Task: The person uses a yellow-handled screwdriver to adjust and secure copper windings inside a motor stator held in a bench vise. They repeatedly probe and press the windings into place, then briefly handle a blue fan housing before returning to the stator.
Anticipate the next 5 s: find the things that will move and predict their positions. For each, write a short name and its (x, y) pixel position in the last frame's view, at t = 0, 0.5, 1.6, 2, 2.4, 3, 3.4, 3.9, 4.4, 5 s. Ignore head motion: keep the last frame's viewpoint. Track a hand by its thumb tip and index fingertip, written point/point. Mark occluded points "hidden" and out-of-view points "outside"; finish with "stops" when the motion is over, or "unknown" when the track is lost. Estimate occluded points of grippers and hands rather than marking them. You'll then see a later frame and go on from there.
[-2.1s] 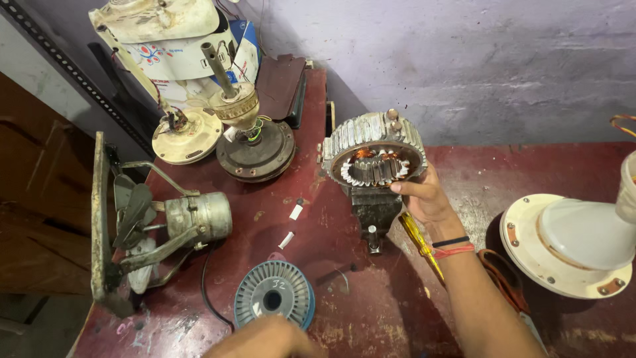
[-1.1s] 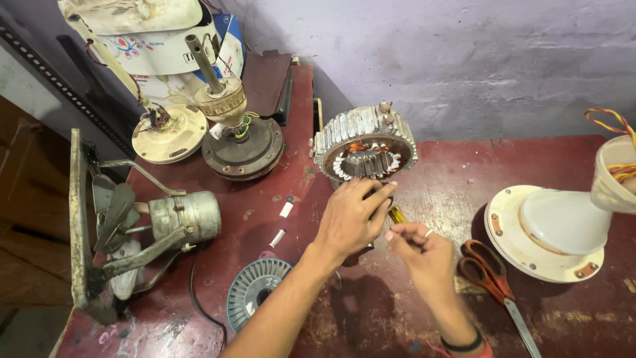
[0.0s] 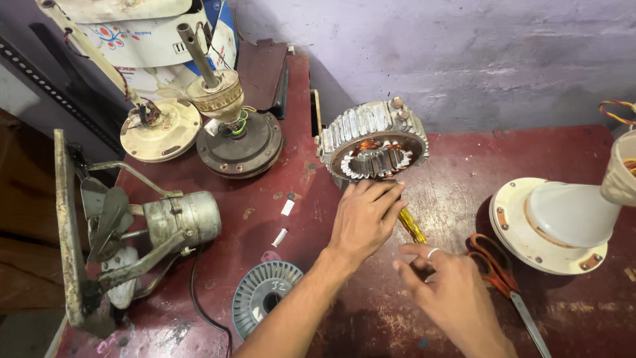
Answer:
thin copper winding wire: (397, 249) (420, 194) (378, 178) (379, 180) (380, 180) (386, 185) (383, 175) (385, 170) (378, 167) (381, 178)
left hand: (403, 203)/(403, 185) (397, 199)/(395, 185) (392, 195)/(380, 182) (386, 187)/(379, 184) (382, 186)/(378, 185) (381, 181)/(375, 182) (339, 177)/(340, 185) (309, 115)/(348, 123) (330, 128)/(353, 129) (328, 134)/(349, 133)
right hand: (398, 263)/(407, 248) (427, 204)/(432, 186) (384, 171)/(386, 161) (385, 178)/(383, 173) (386, 177)/(385, 177) (395, 194)/(397, 183) (390, 179)/(391, 163) (383, 176)/(388, 163) (379, 174)/(385, 160) (384, 184)/(393, 165)

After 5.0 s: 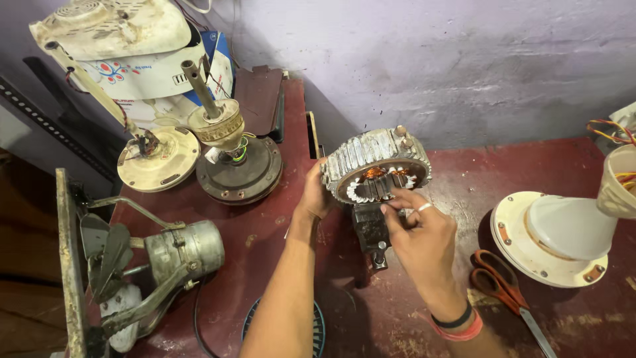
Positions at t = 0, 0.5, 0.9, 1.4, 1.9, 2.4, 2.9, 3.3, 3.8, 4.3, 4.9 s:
thin copper winding wire: (384, 202) (391, 201) (390, 197) (394, 197) (396, 197) (394, 198) (386, 253) (395, 205) (395, 206) (376, 200) (379, 223)
left hand: (327, 158)/(348, 156) (326, 152)/(352, 151) (329, 150)/(355, 151) (335, 151)/(356, 150) (336, 157)/(350, 154) (337, 159)/(350, 154) (333, 145)/(351, 143) (332, 155)/(347, 151) (333, 155)/(350, 153) stops
right hand: (387, 207)/(395, 188) (393, 204)/(405, 199) (391, 197)/(424, 191) (397, 196)/(427, 189) (399, 198)/(427, 190) (397, 199)/(412, 199) (391, 262)/(393, 258) (400, 211)/(403, 210) (399, 207)/(391, 215) (380, 204)/(374, 228) (409, 233)/(396, 241)

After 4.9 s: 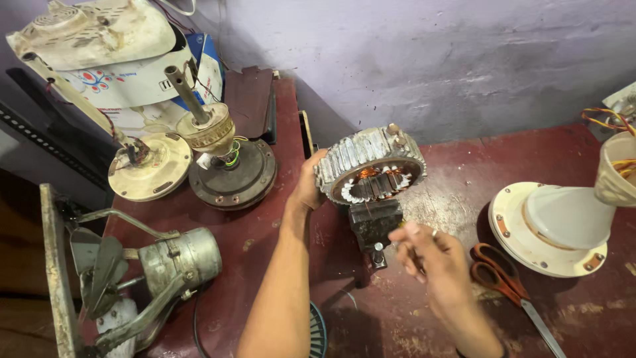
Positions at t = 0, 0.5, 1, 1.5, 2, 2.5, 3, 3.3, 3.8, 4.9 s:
thin copper winding wire: (376, 222) (396, 230) (429, 272) (424, 291) (408, 252) (387, 202) (387, 219) (378, 215) (406, 206) (430, 243)
left hand: (326, 151)/(344, 154) (326, 150)/(344, 155) (325, 150)/(342, 155) (324, 153)/(342, 155) (321, 147)/(339, 149) (279, 208)/(290, 200) (384, 238)/(373, 228) (378, 224)/(358, 216) (406, 241)/(413, 207) (403, 230)/(406, 207)
right hand: (407, 230)/(394, 240) (424, 239)/(406, 247) (474, 289)/(451, 288) (453, 308)/(438, 310) (423, 226)/(451, 177) (392, 201)/(387, 162) (394, 199)/(387, 159) (399, 206)/(401, 162) (407, 207)/(405, 205) (438, 248)/(437, 237)

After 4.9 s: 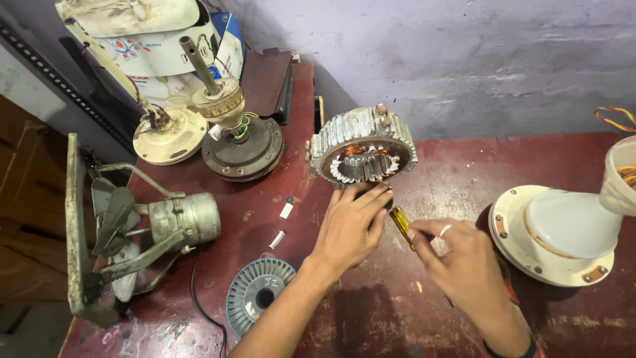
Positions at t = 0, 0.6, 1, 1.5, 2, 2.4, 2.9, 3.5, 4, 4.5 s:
thin copper winding wire: (405, 229) (376, 182) (374, 187) (374, 174) (374, 168) (373, 181) (375, 190) (378, 185) (374, 186) (373, 186)
left hand: (382, 214)/(388, 193) (368, 189)/(364, 186) (359, 189)/(354, 189) (290, 133)/(328, 134) (320, 119)/(352, 132) (325, 124)/(346, 129) (328, 125)/(348, 130) (330, 129)/(350, 129) (331, 130)/(353, 132) (335, 118)/(362, 128)
right hand: (412, 234)/(413, 224) (384, 185)/(390, 174) (383, 197)/(382, 183) (372, 195)/(374, 165) (367, 201)/(373, 162) (363, 205)/(374, 174) (375, 198)/(379, 186) (382, 189)/(380, 180) (378, 191)/(377, 182) (374, 190)/(378, 181)

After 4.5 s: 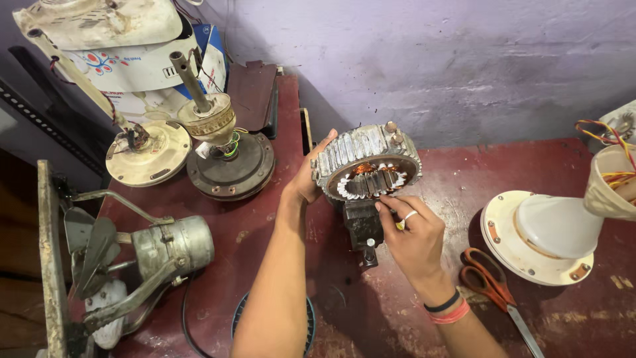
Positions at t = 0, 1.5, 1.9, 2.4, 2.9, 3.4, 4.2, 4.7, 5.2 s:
thin copper winding wire: (379, 201) (381, 200) (382, 200) (381, 201) (383, 199) (381, 199) (387, 201) (383, 212) (383, 224)
left hand: (331, 132)/(357, 141) (333, 163)/(339, 155) (335, 170)/(337, 154) (333, 165)/(339, 154) (335, 158)/(346, 152) (331, 138)/(340, 135) (392, 217)/(381, 212) (399, 238)/(398, 234) (400, 257)/(400, 252)
right hand: (380, 205)/(384, 196) (384, 197)/(383, 165) (385, 198)/(385, 165) (385, 198)/(384, 157) (385, 198)/(387, 154) (382, 199)/(383, 155) (394, 190)/(380, 159) (380, 198)/(380, 162) (377, 201)/(380, 161)

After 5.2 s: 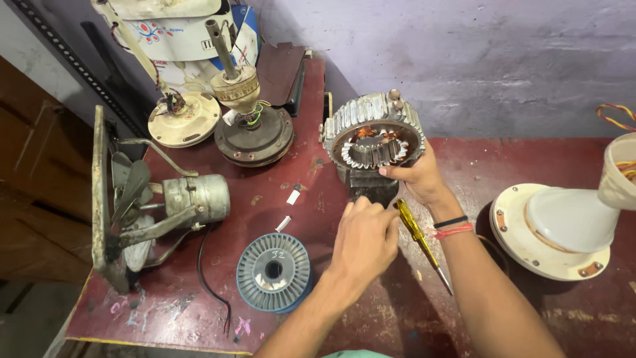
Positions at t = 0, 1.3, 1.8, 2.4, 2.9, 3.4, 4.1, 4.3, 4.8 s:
thin copper winding wire: (384, 191) (388, 176) (391, 174) (387, 231) (385, 205) (382, 174) (382, 177) (385, 175) (396, 183)
left hand: (395, 221)/(397, 217) (378, 211)/(367, 172) (387, 170)/(379, 154) (381, 174)/(381, 165) (383, 175)/(387, 151) (376, 199)/(377, 177) (381, 197)/(370, 179) (378, 200)/(379, 172) (376, 212)/(395, 175)
right hand: (381, 171)/(389, 132) (394, 180)/(402, 174) (396, 178)/(399, 178) (387, 250)/(390, 257) (417, 181)/(440, 135) (386, 167)/(392, 121) (392, 176)/(413, 146) (394, 180)/(403, 172) (395, 187)/(398, 183)

